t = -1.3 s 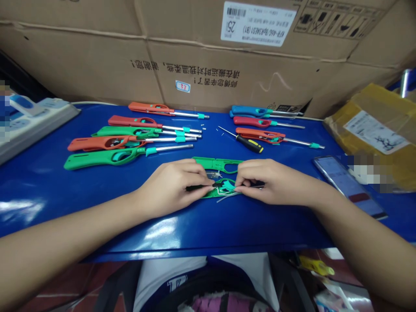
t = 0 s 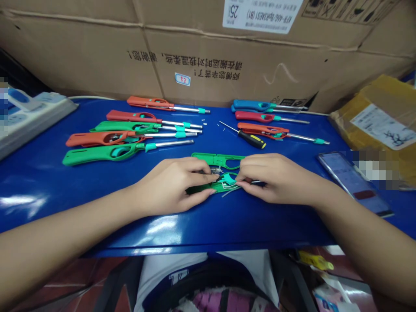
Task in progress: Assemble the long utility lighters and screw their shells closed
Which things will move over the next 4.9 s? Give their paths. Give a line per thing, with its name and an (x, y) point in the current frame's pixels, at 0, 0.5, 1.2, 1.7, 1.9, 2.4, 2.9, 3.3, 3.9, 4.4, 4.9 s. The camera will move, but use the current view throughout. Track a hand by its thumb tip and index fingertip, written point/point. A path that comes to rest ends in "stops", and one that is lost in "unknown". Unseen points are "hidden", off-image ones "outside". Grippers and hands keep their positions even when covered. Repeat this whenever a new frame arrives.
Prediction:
left hand: (213, 191)/(221, 180) (214, 195)/(222, 182) (214, 195)/(221, 183) (215, 195)/(219, 183) (214, 195)/(226, 178) (213, 194)/(225, 181) (213, 195)/(231, 180) (213, 193)/(232, 182) (211, 192)/(229, 183) (209, 189)/(226, 181) (207, 188)/(226, 180)
right hand: (241, 183)/(246, 189) (242, 184)/(244, 190) (244, 185)/(245, 195) (241, 186)/(242, 193) (236, 184)/(239, 188) (247, 188)/(243, 182) (237, 185)/(238, 189) (239, 189)/(241, 185) (253, 180)/(251, 181) (253, 181)/(254, 183) (252, 181)/(247, 188)

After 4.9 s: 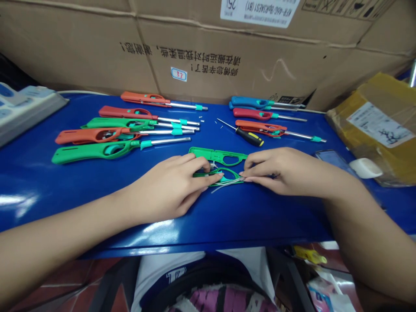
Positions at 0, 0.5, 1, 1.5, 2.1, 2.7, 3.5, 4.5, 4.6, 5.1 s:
green lighter body with metal nozzle: (227, 178) (226, 177) (226, 176) (225, 176) (224, 179) (224, 180) (224, 179) (225, 179) (225, 180) (218, 180)
left hand: (204, 186)/(223, 178) (204, 186)/(223, 178) (205, 186)/(222, 178) (206, 186)/(222, 177) (209, 187)/(223, 176) (209, 187)/(223, 177) (208, 187)/(223, 179) (206, 190)/(225, 183) (208, 189)/(224, 183) (203, 166)/(203, 163)
right hand: (249, 179)/(244, 186) (246, 176)/(249, 185) (250, 176)/(247, 179) (243, 174)/(247, 179) (236, 180)/(235, 182) (236, 181)/(234, 185) (236, 182)/(234, 182) (237, 182)/(234, 188) (239, 183)/(232, 186) (231, 189)/(227, 186)

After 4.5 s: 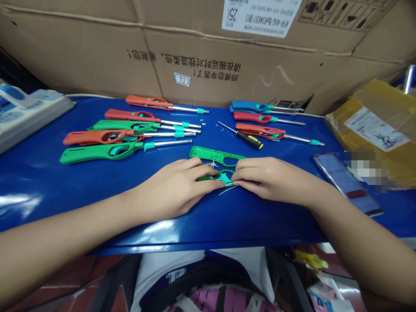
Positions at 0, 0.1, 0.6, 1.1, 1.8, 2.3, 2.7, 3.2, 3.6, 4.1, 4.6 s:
translucent gas cartridge: hidden hidden (200, 166) (204, 166) (204, 166) (209, 174) (211, 176) stops
left hand: (207, 190)/(226, 185) (209, 190)/(224, 184) (204, 168)/(205, 164) (209, 170)/(211, 166) (210, 172)/(215, 170) (211, 175)/(219, 174) (212, 179)/(224, 174) stops
right hand: (237, 183)/(235, 189) (239, 184)/(232, 187) (232, 190)/(227, 187) (235, 183)/(231, 182) (237, 177)/(238, 177) (232, 177)/(235, 176) (233, 180)/(233, 180) stops

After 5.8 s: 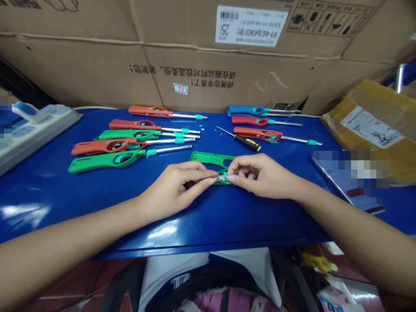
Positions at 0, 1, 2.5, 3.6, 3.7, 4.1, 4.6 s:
translucent gas cartridge: (209, 179) (208, 179) (200, 177) (198, 176) stops
left hand: (213, 182)/(222, 176) (214, 182)/(223, 176) (207, 180)/(208, 178) (205, 178)/(208, 176) (204, 178)/(208, 176) (202, 176)/(206, 173) (203, 179)/(207, 177)
right hand: (229, 180)/(231, 181) (227, 181)/(226, 182) (229, 194)/(211, 181) (228, 190)/(213, 175) (228, 190)/(212, 175) (229, 191)/(212, 174) (229, 182)/(213, 176)

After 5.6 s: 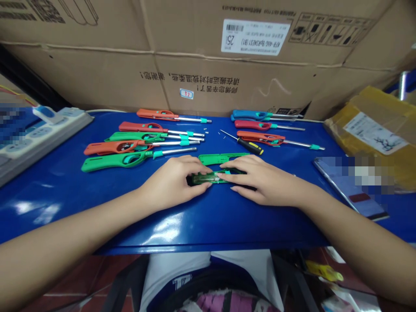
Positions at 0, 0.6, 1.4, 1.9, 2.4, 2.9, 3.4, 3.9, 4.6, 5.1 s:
green shell cover half: (222, 159) (222, 159) (222, 159) (223, 159) (221, 161) (221, 172) (219, 175) stops
translucent gas cartridge: (203, 179) (211, 175) (211, 174) (210, 177) (209, 177) hidden hidden hidden hidden hidden
left hand: (210, 183)/(215, 176) (210, 186)/(226, 180) (208, 184)/(225, 180) (213, 183)/(224, 173) (207, 171)/(214, 159) (207, 182)/(211, 170) (207, 183)/(212, 173) (207, 183)/(212, 174) (208, 184)/(212, 175) (206, 183)/(209, 176)
right hand: (235, 188)/(216, 178) (253, 174)/(254, 177) (247, 179)/(250, 179) (245, 165)/(239, 163) (239, 158)/(243, 157) (232, 181)/(227, 165) (232, 182)/(226, 171) (232, 183)/(226, 172) (231, 185)/(227, 171) (231, 184)/(223, 171)

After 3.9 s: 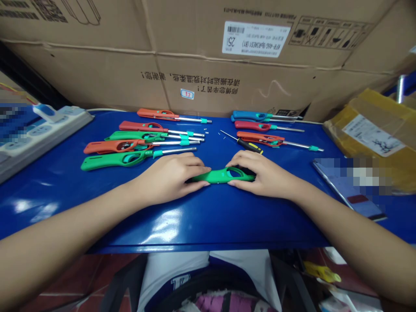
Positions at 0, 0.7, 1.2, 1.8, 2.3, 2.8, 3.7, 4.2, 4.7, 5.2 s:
green lighter body with metal nozzle: (222, 180) (222, 181) (222, 179) (223, 176) (223, 173) (224, 170) (224, 174) (223, 170) (215, 152) (223, 165)
green shell cover half: (218, 176) (218, 177) (219, 176) (219, 173) (220, 170) (220, 167) (220, 171) (219, 168) (210, 150) (219, 164)
black and yellow screwdriver: (245, 144) (245, 144) (245, 144) (245, 144) (245, 144) (245, 144) (245, 144) (245, 144) (248, 145) (235, 143)
left hand: (207, 183)/(212, 174) (207, 183)/(211, 174) (206, 183)/(208, 176) (210, 180)/(211, 171) (209, 178)/(208, 173) (217, 174)/(220, 161) (213, 179)/(224, 172) (213, 176)/(218, 169) (205, 159)/(204, 154) (212, 173)/(216, 165)
right hand: (231, 183)/(226, 172) (230, 185)/(227, 171) (230, 184)/(223, 171) (231, 182)/(224, 177) (238, 177)/(235, 174) (235, 177)/(223, 165) (237, 180)/(234, 180) (236, 181)/(232, 171) (268, 150)/(260, 143) (240, 169)/(234, 165)

